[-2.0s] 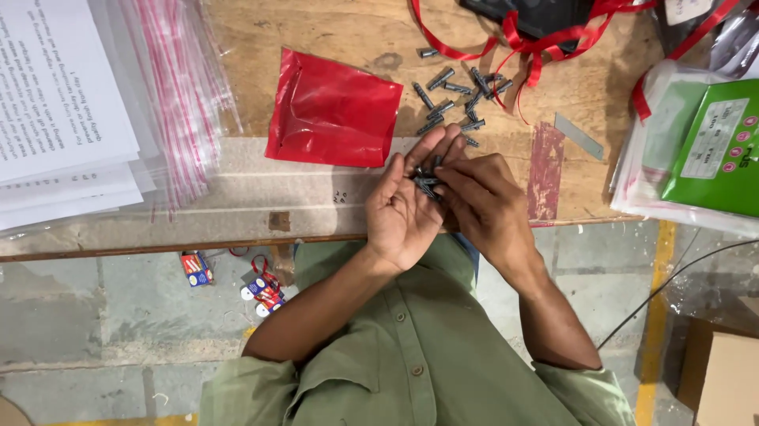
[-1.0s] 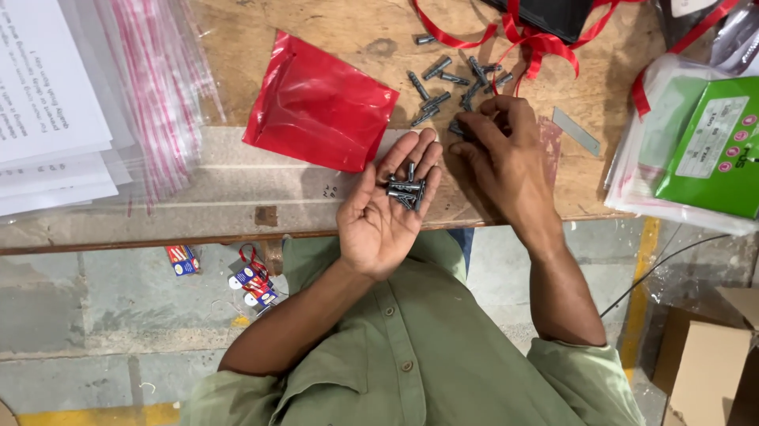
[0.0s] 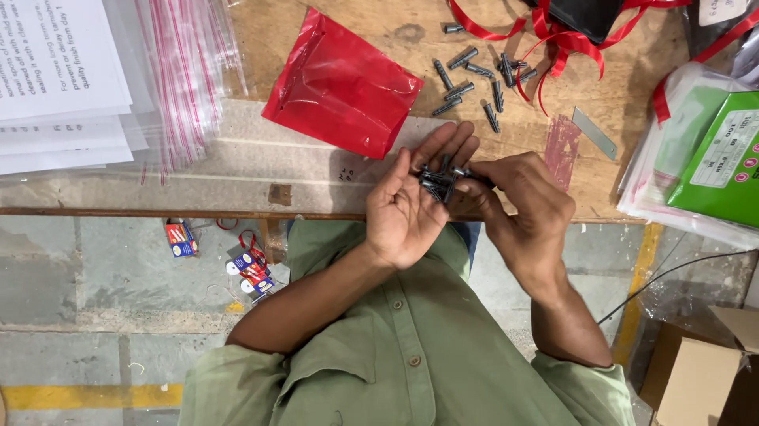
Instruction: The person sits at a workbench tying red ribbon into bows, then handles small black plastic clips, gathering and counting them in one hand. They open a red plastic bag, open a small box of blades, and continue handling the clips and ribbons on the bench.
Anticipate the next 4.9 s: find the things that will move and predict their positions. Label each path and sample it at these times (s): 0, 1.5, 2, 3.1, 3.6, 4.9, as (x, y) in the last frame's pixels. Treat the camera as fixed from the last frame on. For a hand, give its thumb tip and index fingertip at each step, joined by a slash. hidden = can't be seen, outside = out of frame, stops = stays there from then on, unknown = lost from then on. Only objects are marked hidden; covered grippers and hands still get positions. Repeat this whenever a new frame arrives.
left hand: (402, 148)/(451, 125) (411, 153)/(458, 130) (414, 156)/(456, 133) (402, 159)/(444, 136) stops
right hand: (463, 184)/(476, 164) (535, 156)/(550, 152) (516, 112)/(526, 95) (510, 82)/(516, 70) (509, 78)/(511, 66) (514, 98)/(519, 81)

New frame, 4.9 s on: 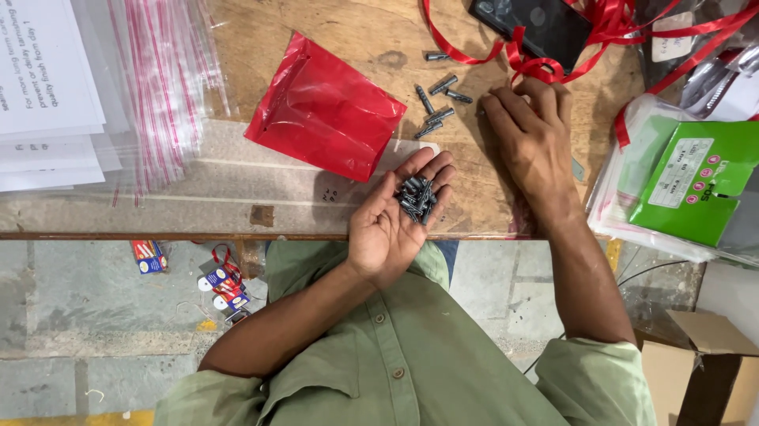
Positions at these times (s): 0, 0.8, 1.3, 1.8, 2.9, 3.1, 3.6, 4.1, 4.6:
red plastic bag: (326, 108) (326, 108) (326, 108) (329, 85) (360, 81) (405, 90) (403, 114) (539, 145) (674, 102)
large handful of dark plastic clips: (415, 199) (431, 174) (445, 176) (458, 178) (417, 117) hidden hidden hidden hidden
small bunch of dark plastic clips: (438, 104) (438, 104) (438, 104) (438, 104) (438, 104) hidden hidden hidden (476, 105)
left hand: (388, 173)/(430, 152) (411, 150)/(446, 125) (516, 165)/(511, 128) (402, 150)/(401, 110) (413, 137)/(420, 104) (413, 131)/(425, 98) (380, 154)/(377, 121) (432, 254)/(413, 167) (477, 153)/(498, 96)
right hand: (486, 115)/(490, 100) (456, 179)/(456, 156) (513, 163)/(480, 123) (471, 143)/(441, 136) (456, 76)/(418, 79) (503, 57)/(398, 69) (423, 148)/(420, 102) (618, 142)/(594, 125) (744, 81)/(711, 63)

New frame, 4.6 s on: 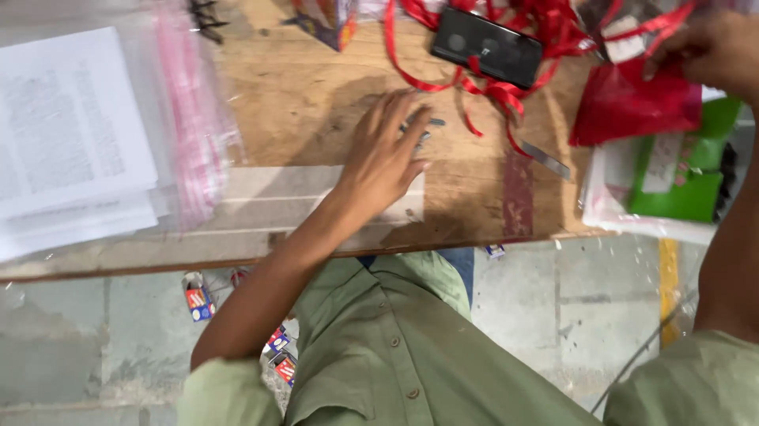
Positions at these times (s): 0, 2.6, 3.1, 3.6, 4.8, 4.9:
small bunch of dark plastic clips: (425, 128) (384, 82) hidden hidden outside outside
small blue and red cardboard box: (326, 20) (326, 20) (326, 20) (326, 20) outside outside
left hand: (428, 166)/(429, 114) (360, 76)/(370, 64) (420, 91)/(418, 81) (408, 67)/(404, 54) (354, 3)/outside outside

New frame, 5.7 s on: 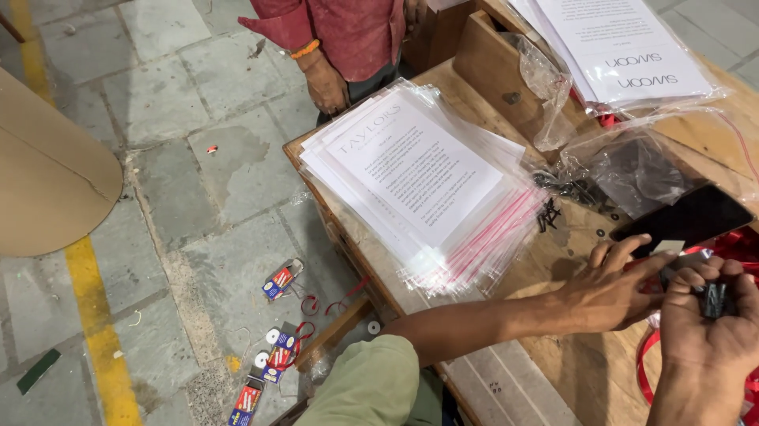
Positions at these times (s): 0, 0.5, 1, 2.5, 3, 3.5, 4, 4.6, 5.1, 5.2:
small blue and red cardboard box: (670, 270) (680, 282) (669, 295) (694, 307) (657, 299) (650, 303) (647, 305) (667, 297) (663, 298) (671, 301)
left hand: (661, 312)/(675, 274) (648, 321)/(674, 314) (637, 327)/(671, 331) (640, 339)/(670, 319) (645, 328)/(650, 298) (646, 309)/(653, 286) (648, 307)/(649, 290) (646, 302)/(660, 281) (619, 308)/(641, 270) (628, 303)/(649, 273)
right hand: (745, 281)/(733, 280) outside/(754, 272) (741, 260)/(718, 256) (713, 323)/(730, 318) (669, 310)/(682, 297) (670, 305)/(679, 292) (661, 308)/(671, 297) (654, 314)/(672, 290) (634, 327)/(722, 303) (632, 326)/(715, 297)

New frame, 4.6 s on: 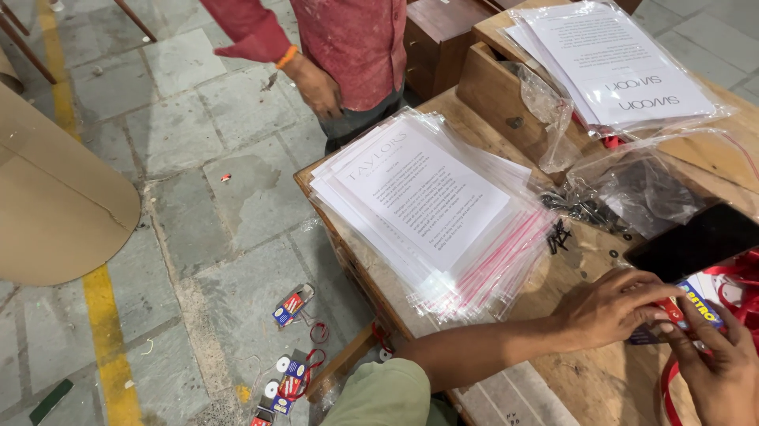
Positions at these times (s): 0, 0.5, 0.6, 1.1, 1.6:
small blue and red cardboard box: (683, 314) (679, 316) (687, 318) (681, 291) (646, 265)
left hand: (662, 319)/(675, 298) (635, 326)/(655, 287) (643, 321)/(663, 290) (634, 299)/(652, 261) (609, 284)/(621, 240)
right hand: (670, 332)/(688, 307) (651, 345)/(739, 320) (650, 345)/(731, 315) (649, 308)/(698, 308) (619, 295)/(648, 281)

